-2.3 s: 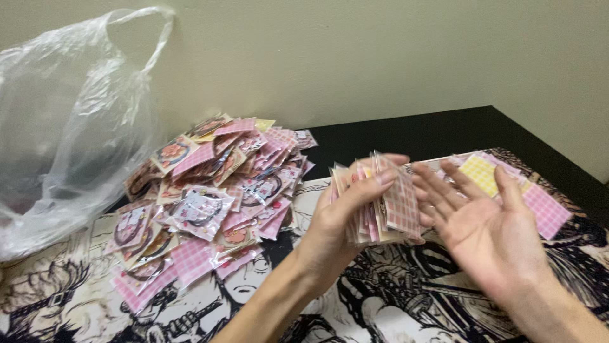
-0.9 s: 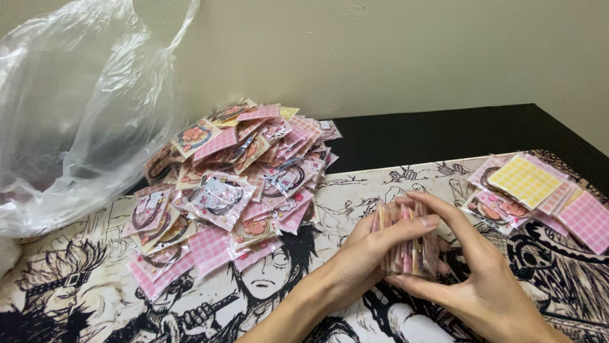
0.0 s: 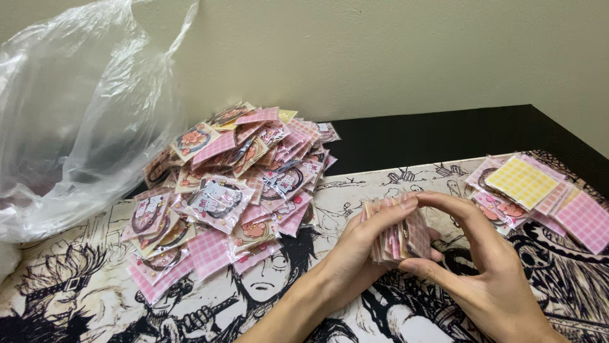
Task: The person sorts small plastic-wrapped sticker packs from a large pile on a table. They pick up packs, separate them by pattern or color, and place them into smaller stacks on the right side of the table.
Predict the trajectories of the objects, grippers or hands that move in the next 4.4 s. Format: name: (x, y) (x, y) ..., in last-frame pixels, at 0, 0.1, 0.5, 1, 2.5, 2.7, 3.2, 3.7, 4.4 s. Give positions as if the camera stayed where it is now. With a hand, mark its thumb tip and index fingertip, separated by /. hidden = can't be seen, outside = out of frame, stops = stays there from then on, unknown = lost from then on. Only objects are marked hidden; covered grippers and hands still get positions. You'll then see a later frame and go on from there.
stack of plastic-wrapped sticker packs: (394, 232) (396, 233) (392, 232) (390, 233) (402, 240) (403, 243) (405, 251) (409, 251) (424, 238)
orange plaid sticker pack: (418, 234) (419, 235) (420, 233) (420, 231) (532, 203) stops
left hand: (406, 200)/(427, 206) (407, 201)/(429, 205) (402, 199)/(423, 211) (401, 197)/(426, 208) (414, 206)/(426, 224) (415, 215)/(425, 227) (433, 231)/(434, 228) (429, 229)/(419, 219) (428, 233)/(436, 233)
right hand: (408, 267)/(424, 202) (406, 266)/(423, 201) (405, 265)/(424, 198) (407, 259)/(418, 201) (451, 239)/(458, 196) (403, 296)/(414, 226) (398, 295)/(426, 192) (391, 291)/(404, 213) (406, 275)/(427, 199)

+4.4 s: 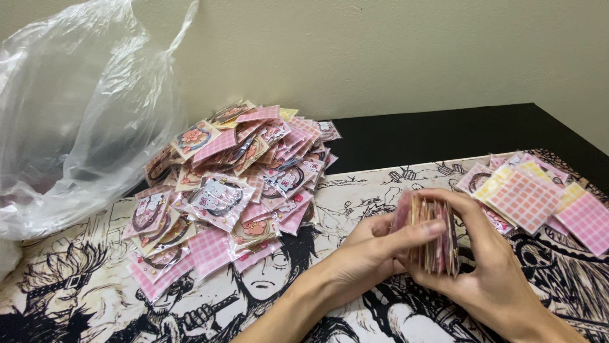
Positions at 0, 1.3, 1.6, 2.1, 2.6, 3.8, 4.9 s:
stack of plastic-wrapped sticker packs: (425, 234) (401, 222) (399, 221) (394, 221) (391, 222) (398, 223) (393, 223)
white cartoon cat sticker pack: hidden hidden hidden (425, 225) (519, 157) (581, 225) (581, 225)
left hand: (429, 229)/(437, 229) (418, 209)/(429, 217) (421, 215)/(427, 211) (414, 202)/(431, 206) (393, 207)/(408, 207) (417, 206)/(434, 211) (408, 200)/(431, 212)
right hand: (407, 271)/(428, 195) (397, 273)/(439, 171) (397, 272)/(423, 189) (408, 260)/(418, 198) (485, 187)/(522, 148) (424, 268)/(432, 209) (423, 260)/(428, 207)

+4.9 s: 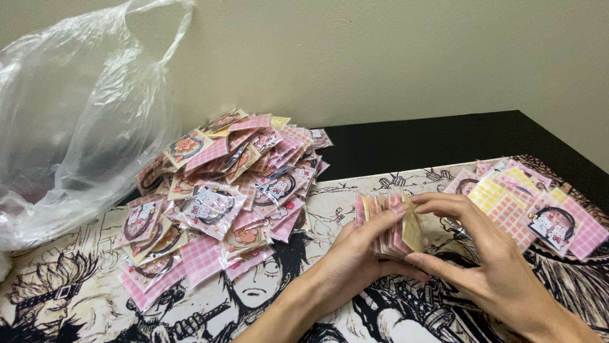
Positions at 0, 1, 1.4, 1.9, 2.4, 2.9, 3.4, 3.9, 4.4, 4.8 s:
stack of plastic-wrapped sticker packs: (383, 225) (381, 223) (382, 223) (383, 224) (369, 237) (376, 227) (386, 231) stops
yellow plaid sticker pack: (411, 229) (417, 220) (421, 217) (438, 206) (564, 147) (526, 188) stops
left hand: (397, 203)/(419, 214) (392, 201)/(421, 211) (395, 202)/(424, 206) (389, 202)/(417, 206) (373, 213)/(389, 218) (378, 212)/(399, 209) (396, 210)/(423, 224) (396, 208)/(423, 222) (396, 209)/(421, 229) (395, 210)/(421, 229)
right hand: (412, 261)/(417, 210) (416, 259)/(423, 201) (418, 259)/(424, 203) (428, 250)/(437, 198) (500, 187)/(536, 152) (481, 202)/(490, 180) (413, 275)/(416, 225) (421, 269)/(420, 226) stops

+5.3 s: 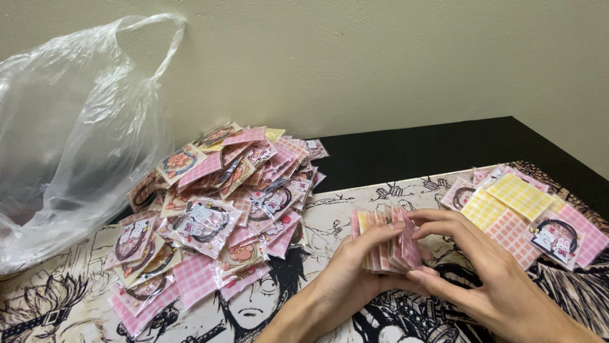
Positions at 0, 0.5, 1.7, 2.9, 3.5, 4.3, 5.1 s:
pink plaid sticker pack: (409, 241) (409, 243) (417, 228) (524, 196) stops
orange plaid sticker pack: hidden hidden hidden (389, 240) (405, 245) (408, 244) (412, 237)
left hand: (391, 219)/(419, 234) (392, 223)/(418, 235) (389, 217)/(421, 230) (374, 218)/(399, 225) (400, 228)/(414, 229) (403, 230)/(417, 233) (385, 218)/(414, 235)
right hand: (419, 280)/(418, 237) (418, 281)/(417, 230) (425, 269)/(430, 224) (458, 220)/(465, 192) (415, 288)/(412, 237) (419, 285)/(418, 232) (421, 281)/(424, 231)

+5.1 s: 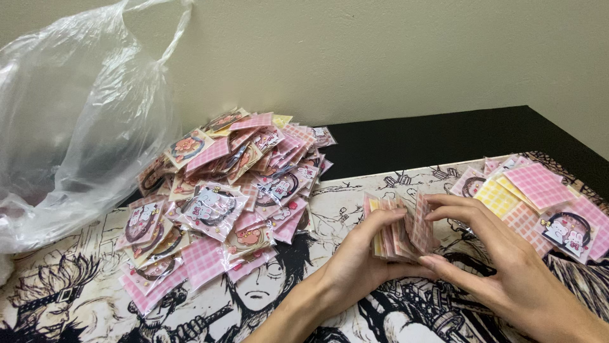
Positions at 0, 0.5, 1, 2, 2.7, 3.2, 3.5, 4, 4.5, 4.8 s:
left hand: (396, 204)/(424, 223) (400, 206)/(428, 223) (406, 210)/(423, 220) stops

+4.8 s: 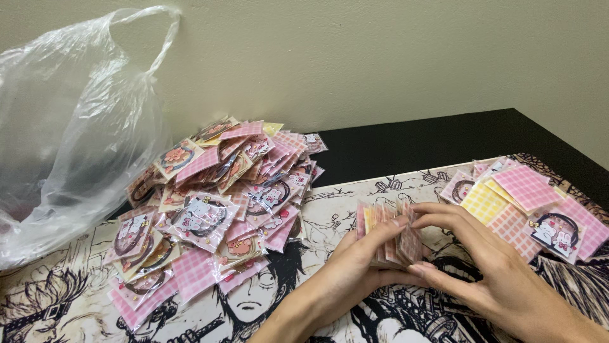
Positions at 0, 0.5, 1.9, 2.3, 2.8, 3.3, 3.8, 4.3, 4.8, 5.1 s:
stack of plastic-wrapped sticker packs: (384, 234) (386, 236) (384, 236) (384, 237) (385, 238) (385, 239) (385, 239) (385, 238) (374, 244) (364, 240)
orange plaid sticker pack: (410, 234) (420, 223) (505, 202) stops
orange cartoon character sticker pack: hidden hidden (406, 241) (405, 241) (405, 242) (407, 244) (408, 244) (408, 243) (498, 173) (513, 191)
left hand: (396, 217)/(417, 228) (394, 217)/(417, 229) (405, 226)/(418, 233) (404, 224)/(417, 233) (403, 225)/(416, 232) (405, 225)/(417, 231) (399, 219)/(418, 231) (398, 216)/(419, 231) (374, 225)/(403, 234) (366, 219)/(390, 228)
right hand: (419, 275)/(418, 224) (432, 267)/(434, 217) (416, 281)/(415, 233) (417, 280)/(415, 232) (414, 283)/(413, 229) (416, 280)/(416, 235) (415, 280)/(417, 234) (417, 279)/(419, 232) (492, 205)/(520, 166) (496, 203)/(512, 186)

